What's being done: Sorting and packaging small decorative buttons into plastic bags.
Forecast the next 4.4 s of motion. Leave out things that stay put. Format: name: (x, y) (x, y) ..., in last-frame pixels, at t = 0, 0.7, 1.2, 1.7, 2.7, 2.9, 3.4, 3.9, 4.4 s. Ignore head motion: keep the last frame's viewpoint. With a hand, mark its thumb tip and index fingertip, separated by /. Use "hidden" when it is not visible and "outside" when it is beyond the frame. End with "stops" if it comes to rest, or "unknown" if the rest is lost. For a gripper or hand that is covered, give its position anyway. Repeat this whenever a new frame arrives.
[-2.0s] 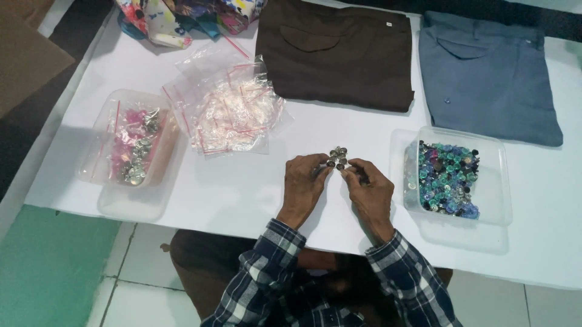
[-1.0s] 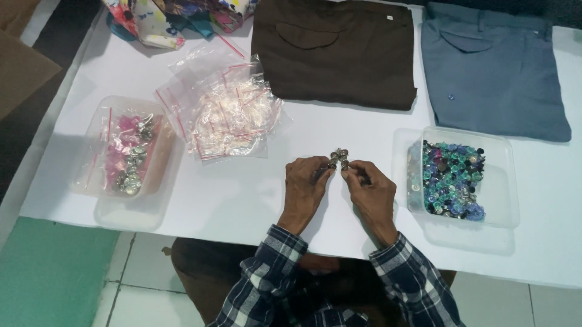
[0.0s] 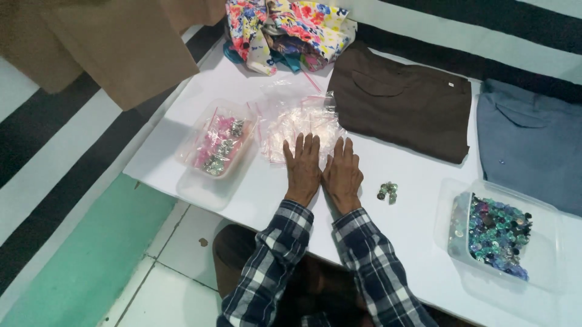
small clear zip bag with red seal: hidden (329, 147) (395, 200) (415, 207) (419, 205) (422, 208) (410, 211) (410, 220) (397, 208)
left hand: (312, 163)/(319, 138) (322, 143)/(313, 126) (385, 204)/(386, 192) (419, 211)/(411, 208) (422, 222)/(432, 217) (425, 226)/(435, 220) (412, 221)/(415, 216) (405, 225)/(413, 221) (384, 210)/(392, 208)
right hand: (330, 157)/(340, 139) (340, 155)/(337, 151) (422, 198)/(416, 197) (415, 219)/(423, 214) (416, 230)/(434, 206) (417, 230)/(436, 202) (408, 232)/(428, 204) (414, 229)/(422, 202) (399, 227)/(393, 217)

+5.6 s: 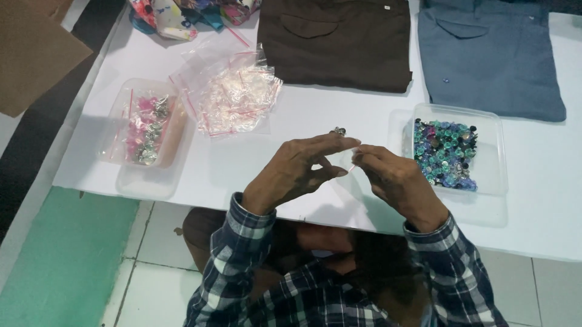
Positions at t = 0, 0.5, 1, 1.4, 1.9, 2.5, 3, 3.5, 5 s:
small clear zip bag with red seal: (350, 161) (342, 152) (312, 142) (317, 139) (326, 142) stops
bunch of small metallic buttons: (338, 133) (338, 133) (338, 133) (336, 138) (334, 137) (337, 137) (346, 139) (327, 135) (317, 151)
left hand: (347, 171)/(362, 142) (331, 159)/(338, 159) (304, 145)/(311, 141) (310, 141)/(313, 137) (322, 143)/(325, 138) (312, 139)/(315, 134) (316, 141)/(321, 135) stops
right hand: (360, 162)/(353, 164) (352, 158)/(345, 151) (344, 149)/(342, 135) (348, 149)/(348, 142) (337, 133)/(336, 121) (344, 135)/(341, 121) (350, 139)/(348, 129) (335, 131)/(326, 119) (334, 125)/(327, 116)

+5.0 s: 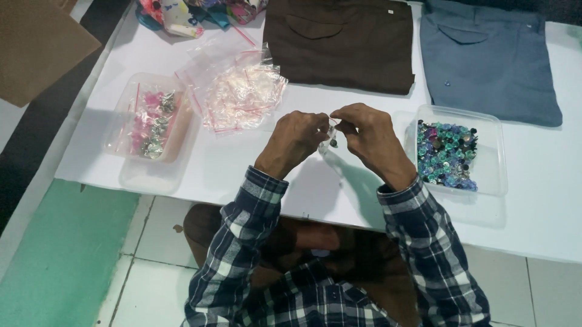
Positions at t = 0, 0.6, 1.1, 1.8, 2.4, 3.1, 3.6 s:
small clear zip bag with red seal: (326, 138) (321, 135) (323, 134) (328, 133) (337, 139) (323, 149) (308, 147)
bunch of small metallic buttons: (325, 147) (316, 146) (319, 146) (325, 145) (337, 147) (322, 155) (307, 152)
left hand: (321, 139)/(326, 130) (314, 136)/(317, 131) (318, 135)/(321, 130) (322, 136)/(328, 128) (344, 137)/(336, 101) (331, 142)/(331, 137) (310, 137)/(313, 137)
right hand: (339, 123)/(332, 114) (334, 142)/(328, 137) (349, 130)/(347, 119) (339, 123)/(340, 111) (345, 137)/(344, 131) (336, 138)/(333, 137) (323, 135)/(318, 129)

